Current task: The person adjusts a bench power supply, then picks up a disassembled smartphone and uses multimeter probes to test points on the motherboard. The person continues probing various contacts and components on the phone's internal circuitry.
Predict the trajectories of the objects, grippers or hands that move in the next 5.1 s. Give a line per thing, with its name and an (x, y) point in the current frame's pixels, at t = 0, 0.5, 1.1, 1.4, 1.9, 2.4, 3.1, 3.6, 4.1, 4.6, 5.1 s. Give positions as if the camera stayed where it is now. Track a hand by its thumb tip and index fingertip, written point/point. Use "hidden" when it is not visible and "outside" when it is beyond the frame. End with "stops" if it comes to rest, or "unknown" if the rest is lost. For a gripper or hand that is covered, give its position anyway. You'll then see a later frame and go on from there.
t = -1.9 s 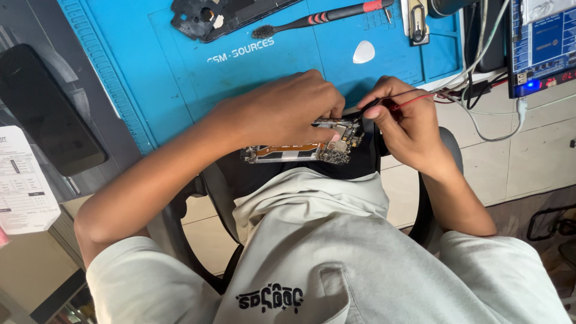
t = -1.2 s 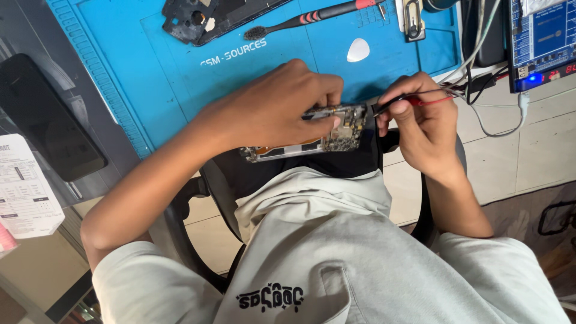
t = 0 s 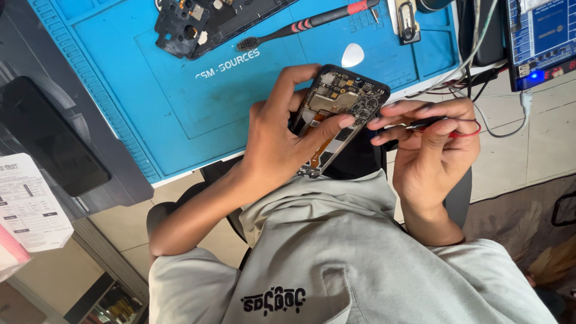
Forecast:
disassembled smartphone with orange flex cables: (335, 120) (335, 117) (340, 120) (341, 121) (344, 122) (343, 122) (326, 115) (323, 109) (320, 104) (319, 99) (318, 92)
black test lead clip: (425, 121) (416, 105) (412, 97) (418, 96) (403, 95) (397, 87) (377, 88) (374, 89) (369, 87) (370, 84) (369, 106)
red test lead probe: (453, 134) (444, 127) (442, 117) (444, 119) (436, 113) (431, 101) (406, 103) (400, 107) (397, 106) (398, 103) (405, 115)
left hand: (348, 117)/(322, 74) (349, 123)/(336, 73) (351, 125)/(347, 77) (342, 115)/(334, 71) (337, 106)/(316, 56) (330, 101)/(312, 55) (321, 101)/(288, 69) (331, 100)/(281, 64) (328, 94)/(279, 60) (327, 95)/(280, 58) (325, 92)/(294, 62)
right hand: (451, 124)/(421, 117) (425, 112)/(414, 104) (420, 100)/(412, 87) (424, 100)/(419, 87) (416, 93)/(404, 94) (414, 83)/(397, 87) (383, 87)/(376, 86) (376, 91)/(370, 87) (370, 90)/(367, 84) (372, 85)/(368, 79) (388, 96)/(375, 100)

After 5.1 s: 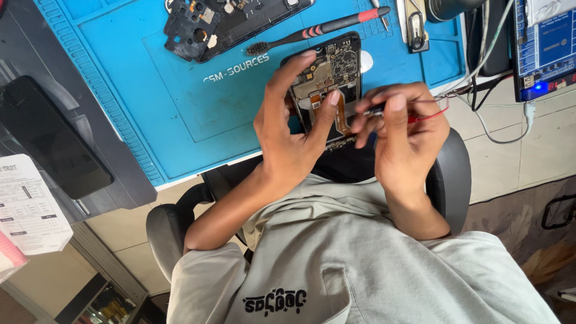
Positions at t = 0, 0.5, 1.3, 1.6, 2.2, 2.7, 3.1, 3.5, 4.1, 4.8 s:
disassembled smartphone with orange flex cables: (328, 95) (333, 96) (316, 79) (311, 73) (314, 76) (317, 76) (320, 74) (321, 75) (326, 80) (327, 78)
black test lead clip: (377, 110) (386, 93) (380, 93) (375, 88) (379, 83) (381, 83) (380, 82) (383, 75) (395, 60) (398, 58)
red test lead probe: (413, 119) (418, 107) (409, 111) (405, 106) (407, 103) (409, 102) (409, 102) (410, 98) (421, 88) (426, 83)
left hand: (334, 95)/(305, 64) (345, 96)/(316, 60) (311, 72)/(309, 39) (299, 64)/(300, 29) (307, 69)/(304, 38) (311, 73)/(306, 42) (309, 73)/(304, 36) (312, 70)/(305, 40) (317, 75)/(316, 53) (323, 74)/(333, 42)
right hand: (397, 100)/(383, 104) (404, 87)/(390, 88) (388, 100)/(377, 88) (384, 93)/(374, 80) (389, 88)/(376, 76) (391, 87)/(378, 75) (391, 87)/(378, 75) (395, 78)/(382, 65) (407, 62)/(400, 43) (417, 50)/(400, 31)

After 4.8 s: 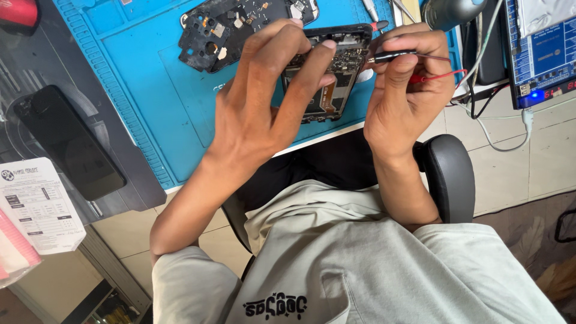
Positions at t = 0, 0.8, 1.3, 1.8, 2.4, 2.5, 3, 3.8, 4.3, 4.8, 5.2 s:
disassembled smartphone with orange flex cables: (325, 75) (327, 75) (327, 76) (324, 77) (321, 79) (320, 79) (325, 80) (311, 87) (311, 101) (317, 108) (316, 110)
black test lead clip: (391, 56) (395, 54) (391, 51) (386, 50) (377, 54) (375, 55) (382, 58) (368, 58) (369, 71) (376, 80) (375, 82)
red test lead probe: (418, 78) (422, 77) (418, 75) (411, 75) (405, 77) (403, 78) (404, 90) (397, 82) (405, 99) (412, 105) (412, 104)
left hand: (322, 73)/(330, 40) (319, 74)/(323, 42) (320, 79)/(319, 41) (320, 79)/(319, 38) (326, 70)/(318, 42) (325, 70)/(316, 43) (325, 74)/(319, 46) (320, 77)/(292, 29) (317, 79)/(299, 40) (329, 84)/(314, 47) (328, 88)/(314, 53)
right hand: (407, 47)/(391, 33) (412, 41)/(395, 27) (410, 33)/(391, 35) (401, 47)/(385, 45) (391, 53)/(376, 55) (389, 55)/(376, 56) (381, 59)/(387, 34) (351, 68)/(364, 54) (381, 76)/(375, 64) (378, 82)/(385, 83) (374, 83)/(385, 82)

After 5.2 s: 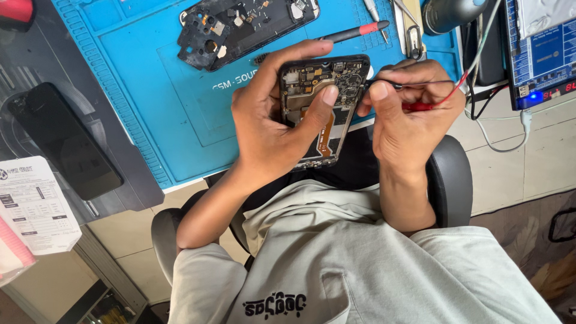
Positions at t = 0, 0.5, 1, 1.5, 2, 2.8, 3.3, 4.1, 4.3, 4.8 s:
disassembled smartphone with orange flex cables: (320, 112) (320, 111) (320, 103) (317, 102) (330, 97) (344, 100) (340, 95) (341, 93) (343, 92) (348, 94)
black test lead clip: (379, 83) (377, 73) (379, 63) (370, 59) (378, 49) (391, 56) (386, 51) (385, 47) (388, 47) (391, 50)
red test lead probe: (417, 106) (409, 102) (385, 98) (391, 97) (410, 122) (395, 90) (401, 83) (385, 85) (379, 88) (367, 78)
left hand: (332, 90)/(318, 54) (331, 83)/(313, 55) (330, 73)/(314, 46) (323, 62)/(311, 38) (328, 54)/(324, 31) (340, 67)/(336, 49) (339, 69)/(333, 51) (335, 66)/(332, 49) (334, 65)/(334, 50) (341, 67)/(341, 49)
right hand: (379, 85)/(390, 83) (374, 76)/(386, 74) (407, 64)/(369, 64) (375, 82)/(353, 80) (428, 110)/(391, 115) (390, 92)/(394, 84) (388, 77)/(411, 72) (372, 69)/(398, 68) (368, 75)/(394, 73) (358, 66)/(378, 65)

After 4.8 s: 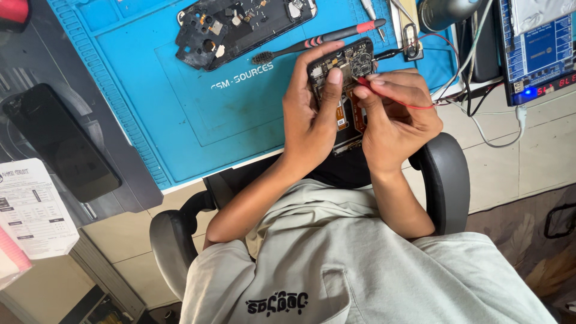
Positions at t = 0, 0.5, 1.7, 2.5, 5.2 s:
disassembled smartphone with orange flex cables: (346, 97) (344, 97) (342, 96) (342, 102) (340, 68)
black test lead clip: (388, 54) (386, 53) (384, 54) (377, 52) (363, 23)
red test lead probe: (364, 82) (361, 81) (370, 84) (423, 104) (457, 91)
left hand: (338, 72)/(338, 53) (337, 73)/(338, 54) (334, 73)/(334, 56) (328, 67)/(325, 50) outside
right hand: (356, 71)/(375, 69) (355, 81)/(372, 78) (365, 87)/(383, 86) (426, 104)/(426, 92) (450, 107)/(437, 97)

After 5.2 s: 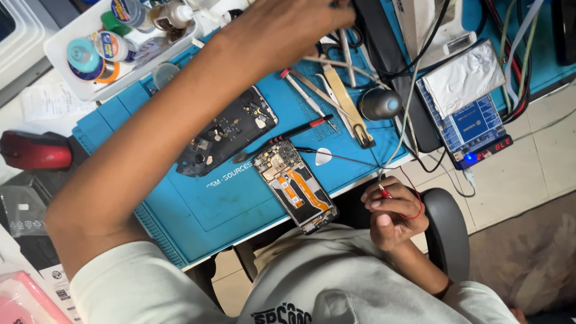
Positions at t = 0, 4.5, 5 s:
red test lead probe: (385, 193) (386, 221) (376, 188)
right hand: (379, 210)/(374, 195) (407, 221)/(385, 212) (383, 196)/(372, 186)

